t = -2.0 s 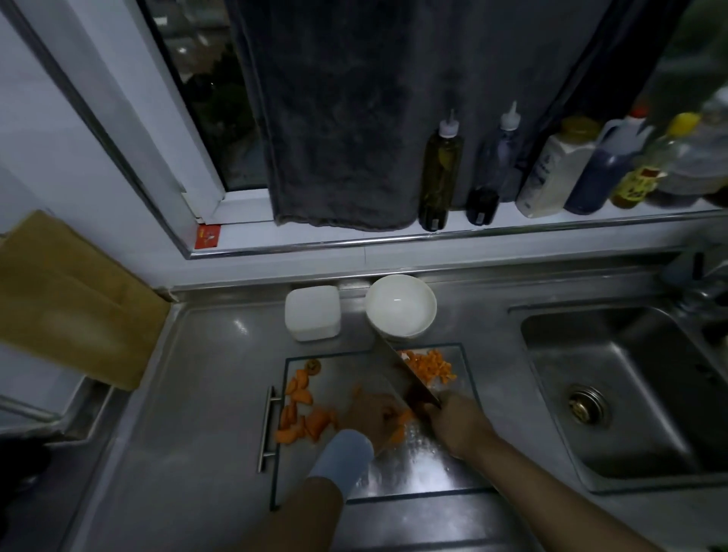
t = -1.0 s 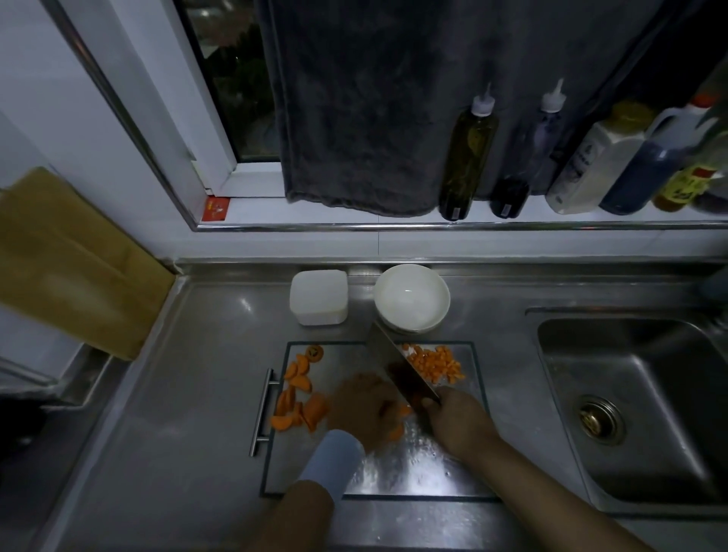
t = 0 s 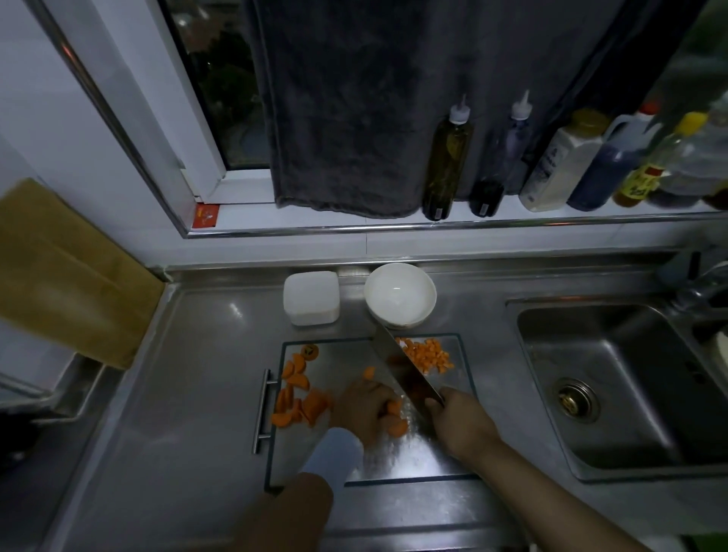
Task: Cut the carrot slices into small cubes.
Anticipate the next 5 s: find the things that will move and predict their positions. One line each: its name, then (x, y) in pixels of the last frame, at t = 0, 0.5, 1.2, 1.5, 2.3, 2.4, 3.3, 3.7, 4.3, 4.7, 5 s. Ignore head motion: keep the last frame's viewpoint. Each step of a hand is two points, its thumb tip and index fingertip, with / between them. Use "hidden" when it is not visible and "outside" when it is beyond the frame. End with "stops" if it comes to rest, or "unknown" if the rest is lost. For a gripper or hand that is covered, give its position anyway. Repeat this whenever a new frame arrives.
kitchen cleaver: (406, 366) (411, 374) (409, 383) (405, 384) (397, 381) (394, 381) (392, 393) (390, 388) (383, 382) (392, 385) (403, 366)
left hand: (394, 417)/(395, 402) (396, 425)/(400, 415) (387, 417)/(397, 414) (393, 424)/(400, 422) (390, 417)/(395, 419) (389, 418)/(394, 418) (375, 434)/(388, 426) (381, 426)/(389, 422) (383, 409)/(389, 418) (387, 413)/(390, 413) (385, 409)/(393, 394)
right hand: (426, 396)/(430, 406) (433, 402)/(438, 410) (430, 417)/(432, 426) (425, 415)/(429, 419) (418, 411)/(422, 418) (414, 412)/(418, 419) (411, 433)/(419, 430) (409, 431)/(418, 423) (399, 415)/(404, 412) (411, 416)/(420, 425) (424, 391)/(431, 400)

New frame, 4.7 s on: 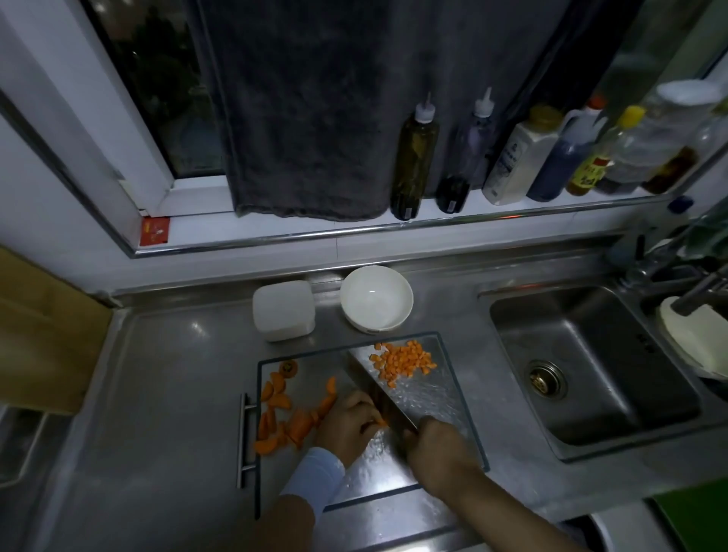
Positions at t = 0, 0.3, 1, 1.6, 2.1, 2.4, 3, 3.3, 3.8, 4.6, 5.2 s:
kitchen cleaver: (381, 395) (390, 375) (383, 382) (374, 388) (374, 388) (364, 375) (376, 396) (372, 390) (363, 378) (366, 389) (366, 396)
bunch of carrot slices: (379, 419) (381, 415) (379, 406) (378, 406) (378, 406) (374, 407) (375, 409) (373, 409) (372, 409) (377, 400) (376, 402)
left hand: (377, 423)/(380, 423) (375, 420)/(382, 404) (376, 424)/(381, 419) (370, 451)/(380, 433) (374, 414)/(376, 420) (373, 421)/(377, 424) (368, 421)/(375, 424) (368, 418)/(374, 422) (367, 420)/(373, 420) (365, 414)/(372, 416) (365, 415)/(360, 415)
right hand: (404, 426)/(412, 432) (415, 398)/(422, 406) (406, 411)/(411, 417) (394, 415)/(406, 418) (404, 421)/(408, 417) (384, 407)/(390, 411) (399, 428)/(410, 431) (398, 421)/(402, 418) (383, 410)/(388, 411) (383, 418)/(391, 421) (389, 427)/(399, 434)

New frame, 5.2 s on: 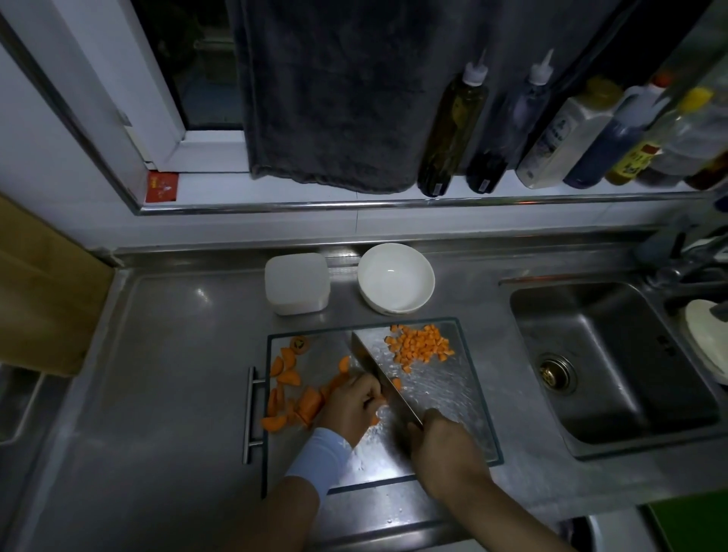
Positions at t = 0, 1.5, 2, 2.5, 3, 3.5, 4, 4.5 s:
kitchen cleaver: (384, 381) (407, 339) (398, 358) (395, 364) (396, 365) stops
bunch of carrot slices: (391, 387) (402, 370) hidden hidden hidden hidden hidden hidden
bunch of carrot slices: hidden hidden (344, 366) (365, 386) (360, 385) (369, 387) (381, 372) (387, 373)
left hand: (379, 399)/(375, 400) (390, 375)/(395, 371) (343, 365)/(336, 372) (363, 384)/(368, 375) (368, 389)/(354, 384) (370, 443)/(374, 426) (374, 392)/(386, 377) (378, 378)/(383, 371)
right hand: (408, 416)/(417, 423) (431, 371)/(429, 371) (420, 387)/(422, 389) (420, 395)/(422, 396) (422, 394)/(424, 399) (423, 396)/(426, 399) (423, 396)/(424, 396) (425, 393)/(423, 390)

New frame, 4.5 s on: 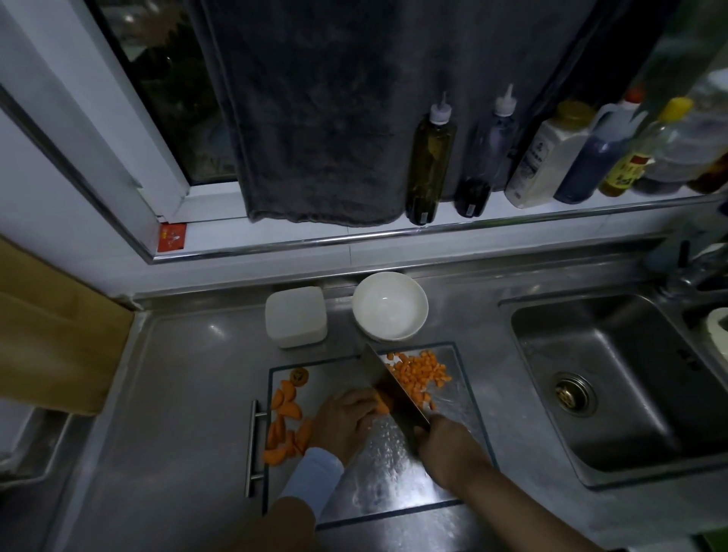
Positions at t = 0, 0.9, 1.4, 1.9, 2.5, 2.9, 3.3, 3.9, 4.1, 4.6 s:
kitchen cleaver: (394, 392) (390, 393) (388, 395) (386, 405) (374, 408) (373, 410) (372, 407) (367, 401) (367, 398) (391, 379)
bunch of carrot slices: (381, 403) (376, 405) (377, 408) (374, 419) (373, 420) (372, 423) (373, 423) (367, 419) (369, 425) (373, 417)
left hand: (371, 408)/(377, 401) (375, 413)/(376, 410) (372, 417)/(379, 414) (372, 433)/(376, 432) (371, 445)/(378, 440) (367, 475)/(376, 455) (370, 435)/(375, 435) (369, 432)/(374, 433) (369, 430)/(373, 430) (374, 428)/(367, 409)
right hand: (418, 422)/(418, 419) (414, 423)/(420, 429) (410, 431)/(415, 435) (408, 440)/(412, 443) (410, 444)/(412, 439) (410, 459)/(414, 443) (406, 447)/(411, 432) (389, 442)/(394, 443) (386, 438)/(392, 441) (415, 418)/(415, 413)

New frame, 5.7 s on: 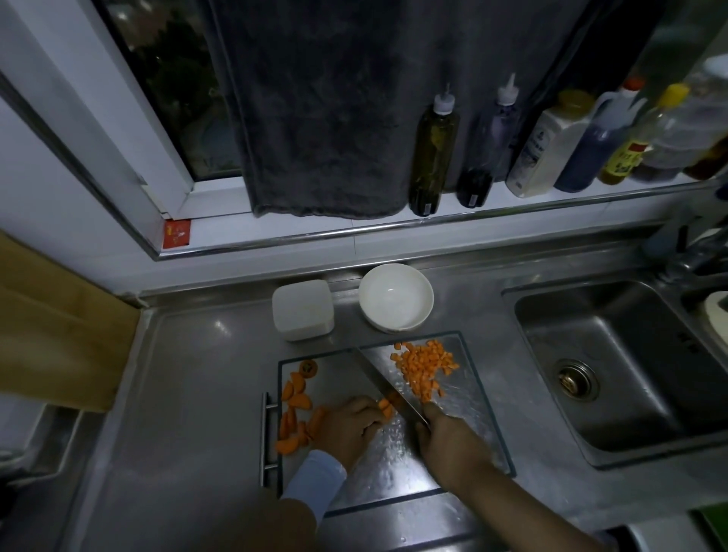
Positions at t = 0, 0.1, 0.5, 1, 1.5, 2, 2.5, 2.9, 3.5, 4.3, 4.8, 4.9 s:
kitchen cleaver: (390, 390) (391, 391) (386, 389) (390, 396) (373, 383) (389, 397) (386, 409) (381, 404) (372, 389) (380, 404) (375, 402) (370, 397)
left hand: (379, 433)/(387, 426) (380, 439)/(389, 429) (382, 418)/(387, 418) (381, 408)/(385, 409) (379, 427)/(381, 432) (376, 425)/(382, 427) (375, 424)/(382, 429) (377, 421)/(382, 427) (374, 429)/(382, 424) (372, 427)/(378, 429) (372, 436)/(377, 431) (377, 438)/(379, 433)
right hand: (417, 417)/(413, 413) (415, 417)/(411, 413) (414, 418)/(413, 410) (422, 435)/(418, 421) (397, 417)/(401, 417) (416, 433)/(418, 427) (417, 449)/(416, 440) (413, 448)/(412, 430) (394, 421)/(396, 417) (414, 443)/(415, 438) (401, 441)/(404, 435) (395, 432)/(398, 425)

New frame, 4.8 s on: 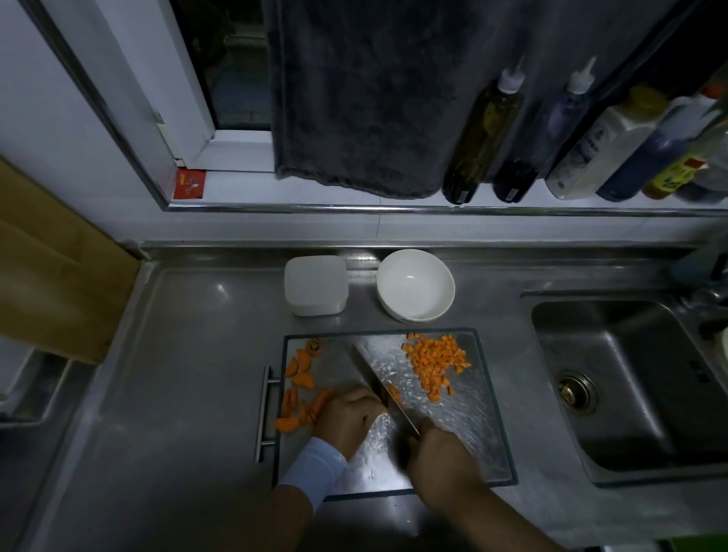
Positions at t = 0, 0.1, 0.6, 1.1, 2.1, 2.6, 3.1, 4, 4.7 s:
kitchen cleaver: (384, 392) (380, 386) (414, 350) (398, 362) (370, 360) (372, 356) (370, 358) (379, 364) (376, 366)
bunch of carrot slices: (390, 397) (391, 395) (404, 385) hidden hidden hidden hidden hidden hidden
bunch of carrot slices: (300, 369) (300, 369) (300, 369) (304, 369) (327, 368) (361, 385) (361, 385) (374, 381) (373, 380)
left hand: (376, 425)/(383, 421) (382, 428)/(385, 423) (406, 393)/(413, 393) (296, 370)/(302, 363) (319, 371)/(322, 374) (318, 352)/(322, 347) (339, 362)/(346, 357) (366, 380)/(372, 376) (357, 385)/(369, 375)
right hand: (409, 436)/(411, 429) (404, 426)/(405, 418) (436, 388)/(438, 382) (419, 401)/(420, 405) (385, 396)/(392, 401) (387, 395)/(396, 397) (386, 395)/(393, 398) (401, 403)/(402, 401) (400, 407)/(404, 398)

